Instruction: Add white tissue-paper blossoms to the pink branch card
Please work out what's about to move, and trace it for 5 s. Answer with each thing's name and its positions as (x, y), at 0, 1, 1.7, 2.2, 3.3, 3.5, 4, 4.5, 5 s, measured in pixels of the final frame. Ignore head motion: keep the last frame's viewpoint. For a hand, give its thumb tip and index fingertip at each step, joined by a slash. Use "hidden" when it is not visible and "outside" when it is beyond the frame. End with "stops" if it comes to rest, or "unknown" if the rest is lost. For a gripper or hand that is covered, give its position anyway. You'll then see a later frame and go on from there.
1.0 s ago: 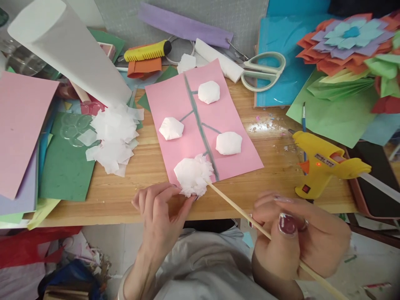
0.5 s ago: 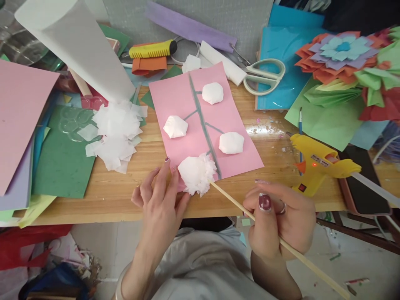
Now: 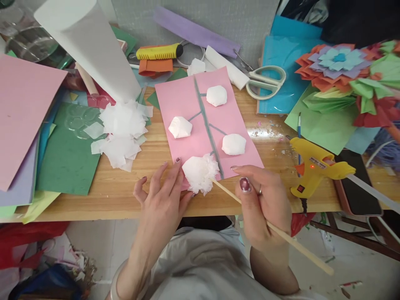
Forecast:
long wooden stick: (273, 227) (266, 221) (280, 216) (306, 224) (298, 247) (300, 257) (302, 277) (260, 244) (278, 241)
small white tissue square: hidden hidden hidden hidden hidden (114, 170) (106, 176) (175, 207) (188, 211)
left hand: (187, 187)/(188, 171) (185, 190)/(187, 169) (185, 191)/(184, 170) (104, 157)/(101, 152) (108, 166)/(109, 169) (114, 172)/(118, 169) (113, 183)/(104, 166) (171, 210)/(170, 184) (181, 211)/(182, 199)
right hand: (241, 187)/(235, 168) (249, 187)/(245, 173) (274, 184)/(278, 175) (303, 194)/(317, 188) (288, 208)/(292, 201) (288, 216)/(295, 209) (281, 223)/(285, 218) (264, 213)/(255, 207) (278, 209)/(272, 203)

